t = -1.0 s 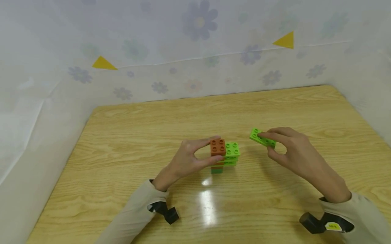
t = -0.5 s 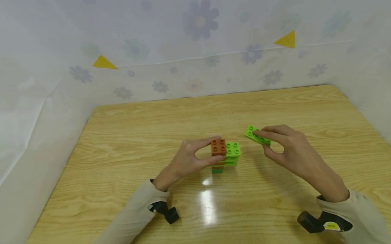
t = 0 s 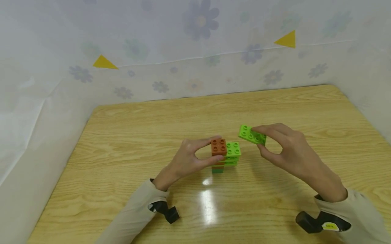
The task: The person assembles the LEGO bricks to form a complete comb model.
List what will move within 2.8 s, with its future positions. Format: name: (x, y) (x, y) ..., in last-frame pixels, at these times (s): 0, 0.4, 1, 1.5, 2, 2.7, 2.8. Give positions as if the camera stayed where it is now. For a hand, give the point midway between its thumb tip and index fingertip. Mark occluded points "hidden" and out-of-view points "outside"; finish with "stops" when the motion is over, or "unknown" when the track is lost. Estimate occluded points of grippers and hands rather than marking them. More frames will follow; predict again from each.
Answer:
flat lime green 2x4 LEGO plate: (252, 135) (247, 134) (229, 142) (226, 142) stops
right hand: (257, 137) (253, 137) (235, 146) (230, 148) stops

